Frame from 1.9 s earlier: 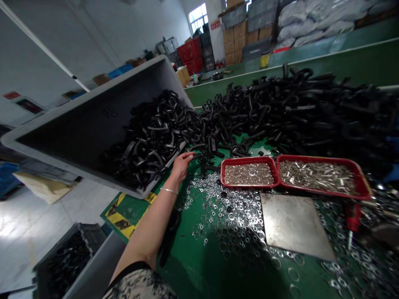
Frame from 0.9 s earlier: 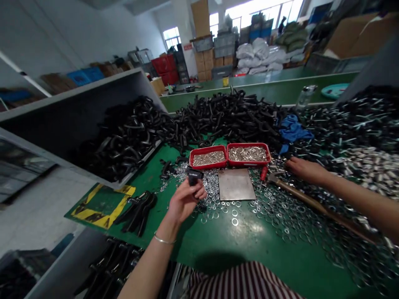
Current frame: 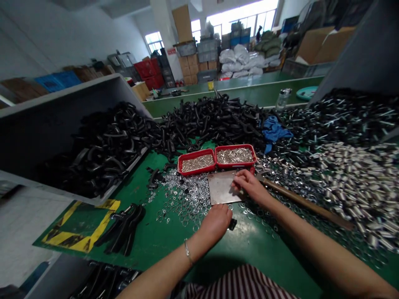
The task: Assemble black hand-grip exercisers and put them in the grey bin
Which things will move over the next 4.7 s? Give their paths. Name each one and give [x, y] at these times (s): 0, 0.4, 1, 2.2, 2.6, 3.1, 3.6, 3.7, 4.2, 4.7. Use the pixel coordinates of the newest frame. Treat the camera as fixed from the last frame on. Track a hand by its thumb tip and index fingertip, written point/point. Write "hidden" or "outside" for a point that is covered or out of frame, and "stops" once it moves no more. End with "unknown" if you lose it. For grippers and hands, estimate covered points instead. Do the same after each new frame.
black grip handle with pivot: [231, 223] [220, 214] [214, 204] [222, 186] [217, 180] [223, 186] [232, 195] [232, 193] [218, 186] [226, 179]
silver coil spring: hidden hidden hidden [231, 185] [234, 174] [232, 176] [233, 182] [233, 181] [213, 170] [220, 170]
left hand: [227, 216]/[228, 217] [213, 210]/[215, 211] [212, 207]/[216, 205] [229, 187]/[229, 185] [223, 182]/[219, 176] [228, 181]/[222, 176] [237, 190]/[237, 192] [230, 181]/[231, 186] [220, 173]/[219, 177] [225, 171]/[228, 172]
right hand: [235, 177]/[236, 178] [220, 175]/[220, 174] [225, 174]/[226, 173] [234, 181]/[234, 183] [233, 174]/[236, 173] [233, 174]/[236, 173] [232, 176]/[232, 180] [236, 177]/[235, 178] [285, 170]/[284, 171] [245, 173]/[244, 174]

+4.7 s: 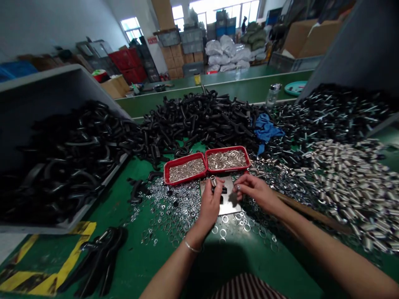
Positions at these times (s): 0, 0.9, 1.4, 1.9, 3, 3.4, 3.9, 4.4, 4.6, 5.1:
black grip handle with pivot: [221, 192] [217, 196] [218, 200] [219, 199] [222, 208] [218, 192] [218, 201] [223, 210] [221, 205] [226, 204]
silver coil spring: [213, 181] [208, 182] [208, 181] [207, 179] [209, 186] [210, 185] [208, 185] [212, 195] [208, 191] [221, 188]
adjusting screw with black knob: hidden hidden hidden [241, 185] [224, 200] [219, 191] [220, 195] [222, 201] [221, 197] hidden
left hand: [219, 183]/[223, 182] [214, 184]/[216, 185] [216, 182]/[218, 185] [213, 180]/[215, 184] [215, 188]/[217, 189] [213, 185]/[212, 189] [211, 187]/[214, 186] [216, 191]/[218, 192] [212, 189]/[215, 191] [225, 192]/[223, 194]
right hand: [241, 183]/[241, 183] [230, 200]/[223, 189] [292, 164]/[290, 164] [248, 185]/[244, 180] [226, 205]/[221, 199] [218, 186]/[220, 205] [217, 197]/[223, 205] [222, 199]/[223, 210] [220, 200]/[223, 205] [225, 210]/[226, 209]

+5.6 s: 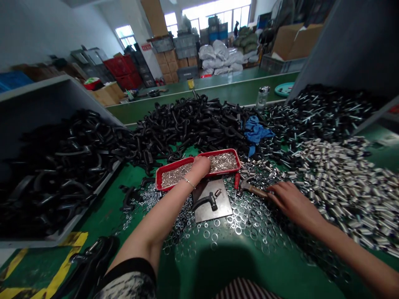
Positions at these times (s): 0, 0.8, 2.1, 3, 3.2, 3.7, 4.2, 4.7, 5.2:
black grip handle with pivot: [207, 201] [211, 200] [210, 201] [221, 210] [224, 196] [229, 216] [231, 226] [227, 211] [224, 210]
black hooked grip handle: hidden hidden hidden hidden hidden [193, 172] [216, 209] [209, 206] [209, 206]
silver coil spring: [218, 193] [218, 192] [221, 194] [236, 202] [236, 187] [234, 197] [225, 198] [219, 185] [219, 183]
wooden-handled hammer: [274, 198] [266, 195] [272, 184] [279, 193] stops
left hand: [208, 166]/[209, 167] [207, 190]/[207, 194] [216, 205]/[208, 190] [176, 148]/[181, 144] [184, 145]/[186, 143] [188, 186]/[186, 178] [219, 216]/[220, 204] [209, 191]/[216, 201] [207, 188]/[217, 191]
right hand: [268, 196]/[267, 194] [256, 198]/[261, 203] [257, 185]/[258, 181] [232, 201]/[228, 196] [233, 186]/[232, 184] [233, 195]/[228, 202] [222, 198]/[230, 206] [217, 186]/[222, 193] [217, 185]/[224, 192]

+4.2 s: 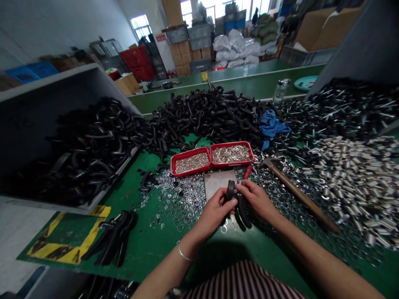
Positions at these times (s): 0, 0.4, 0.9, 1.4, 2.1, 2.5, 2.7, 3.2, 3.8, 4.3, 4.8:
black grip handle with pivot: [243, 212] [238, 198] [236, 197] [237, 199] [233, 208] [222, 194] stops
black hooked grip handle: [229, 194] [222, 192] [222, 192] [221, 191] [221, 195] [215, 185] [215, 185] [215, 185] [215, 185] [221, 179] [223, 178]
silver coil spring: [238, 186] [233, 174] [233, 172] [231, 174] [228, 178] [226, 181] stops
wooden-handled hammer: [297, 191] [297, 191] [297, 191] [297, 191] [297, 191] [297, 191] [297, 191] [297, 191] [297, 191] [297, 191] [293, 181]
left hand: [234, 199]/[234, 190] [223, 178]/[228, 188] [221, 174]/[230, 179] unknown
right hand: [236, 185]/[242, 193] [231, 173]/[236, 181] [231, 173]/[237, 180] [228, 175]/[235, 183] [225, 185]/[225, 188] [231, 155]/[233, 155] [227, 155]/[228, 155] [227, 155]/[228, 156] [229, 172]/[231, 175] [244, 171]/[246, 169] [277, 175]/[284, 177]

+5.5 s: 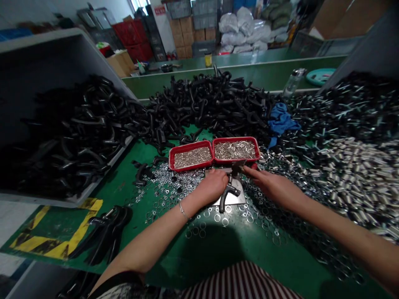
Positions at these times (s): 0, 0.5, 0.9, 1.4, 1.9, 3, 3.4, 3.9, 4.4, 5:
black grip handle with pivot: [225, 194] [231, 188] [221, 195] [224, 193] [218, 195] stops
black hooked grip handle: [228, 178] [223, 182] [229, 187] [235, 189] [229, 189] [230, 197] [228, 192] [228, 193] [230, 198] [229, 192]
silver coil spring: [230, 180] [227, 180] [225, 179] [222, 179] [218, 178] stops
wooden-handled hammer: [274, 185] [268, 190] [299, 184] [310, 187] stops
red-handled screwdriver: [253, 168] [253, 168] [253, 168] [252, 169] [248, 166] [218, 171] [232, 169] [233, 172] [222, 171] [257, 183]
left hand: [227, 183]/[227, 183] [229, 192]/[216, 169] [225, 183]/[217, 169] [226, 190]/[220, 179] [222, 192]/[218, 182] [222, 194]/[217, 181] [221, 192]/[218, 181] [221, 192]/[218, 181] [222, 193]/[218, 181] [200, 166]/[201, 163]
right hand: [255, 181]/[244, 168] [250, 190]/[237, 175] [282, 179]/[278, 168] [246, 171]/[255, 175] [243, 167]/[243, 170] [215, 177]/[218, 176] [230, 168]/[231, 171] [226, 174]/[227, 177] [219, 176]/[223, 177] [262, 170]/[267, 168]

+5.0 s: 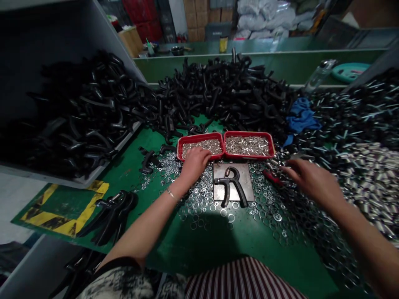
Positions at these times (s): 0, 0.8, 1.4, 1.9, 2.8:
wooden-handled hammer: [324, 187] [324, 187] [324, 187] [324, 187] [338, 180]
left hand: [211, 159]/[211, 156] [197, 146]/[197, 147] [204, 150]/[204, 150] [230, 179]/[228, 180] [202, 153]/[202, 151]
right hand: [278, 169]/[281, 167] [208, 146]/[209, 146] [234, 180]/[234, 181] [235, 183]/[231, 182] [319, 180]/[324, 180]

